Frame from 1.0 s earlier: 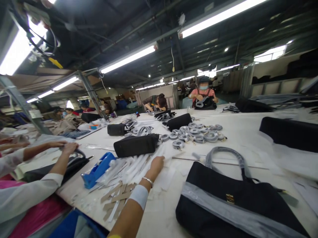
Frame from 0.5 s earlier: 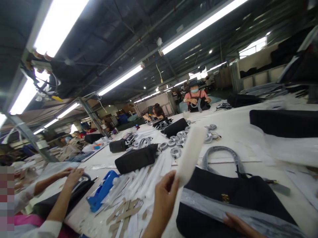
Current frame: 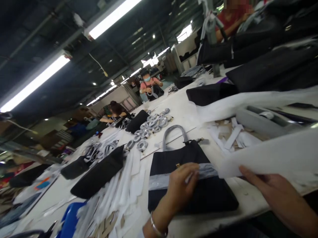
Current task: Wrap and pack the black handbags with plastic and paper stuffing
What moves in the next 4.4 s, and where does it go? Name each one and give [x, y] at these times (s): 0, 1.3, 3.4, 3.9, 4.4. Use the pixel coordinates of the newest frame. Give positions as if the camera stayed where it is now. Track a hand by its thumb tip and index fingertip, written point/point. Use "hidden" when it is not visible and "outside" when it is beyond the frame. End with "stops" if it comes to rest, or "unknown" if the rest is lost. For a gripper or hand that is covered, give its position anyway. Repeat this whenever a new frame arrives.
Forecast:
white foam strip: [268, 155] [204, 143] hidden hidden [213, 171]
left hand: [196, 172]/[201, 165] [193, 141]/[191, 143] [191, 141]/[190, 143] [192, 141]/[191, 144] [201, 147]/[206, 145]
right hand: [236, 168]/[234, 170] [206, 155]/[208, 159] unknown

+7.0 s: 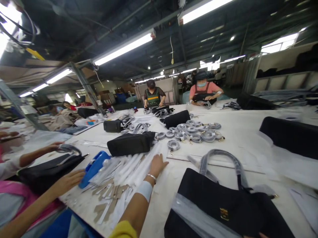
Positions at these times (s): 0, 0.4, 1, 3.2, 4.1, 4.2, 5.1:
black handbag with plastic-wrapped handles: [226, 213] [226, 213] [226, 213] [219, 206] [223, 229] [223, 227] [214, 207]
white foam strip: [160, 152] [152, 156] [181, 157] hidden [176, 184] [176, 183] [175, 203]
left hand: [167, 159]/[163, 155] [155, 164]/[158, 153] [173, 178]/[164, 159] unknown

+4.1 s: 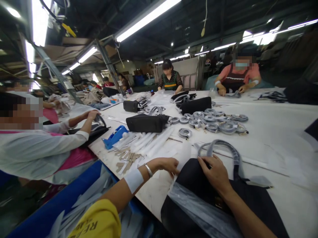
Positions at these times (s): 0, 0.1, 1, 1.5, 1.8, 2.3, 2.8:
black handbag with plastic-wrapped handles: [219, 205] [219, 204] [211, 186] [213, 188] [215, 188] [219, 188] [224, 193]
white foam strip: [182, 162] [182, 161] [178, 175] [176, 181] [178, 182] [182, 180] [184, 182]
left hand: [181, 177]/[176, 171] [179, 177]/[176, 172] [176, 206]/[168, 187] [168, 196]/[172, 194] [171, 196]/[174, 196] [170, 196]/[172, 194] [177, 196]/[176, 200]
right hand: [200, 158]/[199, 160] [199, 160]/[198, 159] [181, 173]/[183, 174] [176, 183]/[183, 185] [176, 186]/[182, 188] [183, 181]/[188, 181] [185, 186]/[188, 186]

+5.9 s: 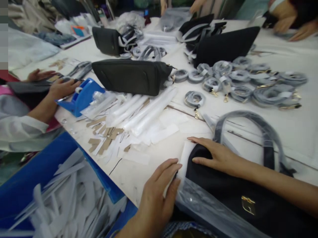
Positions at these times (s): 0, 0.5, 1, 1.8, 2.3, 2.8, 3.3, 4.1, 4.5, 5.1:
black handbag with plastic-wrapped handles: [243, 198] [259, 231] outside [234, 228] [261, 236] [258, 224] [257, 215] [249, 212] [238, 196] [233, 192]
white foam strip: [184, 165] [192, 166] [198, 166] hidden hidden hidden [185, 183] [185, 183] [185, 183] hidden
coiled plastic-wrapped strap: [194, 99] [194, 99] [194, 99] [194, 99] [194, 99] [194, 99] [201, 103] [208, 117] [218, 125] [218, 125]
left hand: [176, 181]/[180, 166] [193, 180]/[192, 159] [197, 177]/[201, 156] [185, 183]/[192, 164] [183, 184]/[194, 166] [189, 183]/[192, 160] [213, 107]/[209, 103] [216, 112]/[209, 108] [238, 129]/[230, 126] [235, 127]/[227, 124]
right hand: [194, 159]/[190, 138] [235, 215]/[235, 182] outside [261, 206]/[258, 173] [232, 168]/[254, 153] [205, 174]/[195, 163] [204, 173]/[195, 162] [205, 171]/[197, 162] [211, 170]/[203, 166] [209, 169]/[202, 166]

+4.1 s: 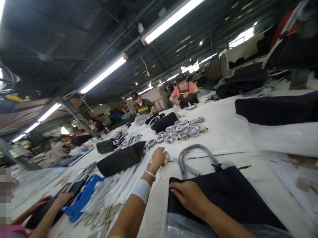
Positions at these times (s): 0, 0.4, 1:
left hand: [169, 151]/[167, 151] [187, 153]/[184, 154] [187, 153]/[184, 154]
right hand: [173, 188]/[170, 188] [174, 184]/[174, 188] [177, 187]/[176, 190]

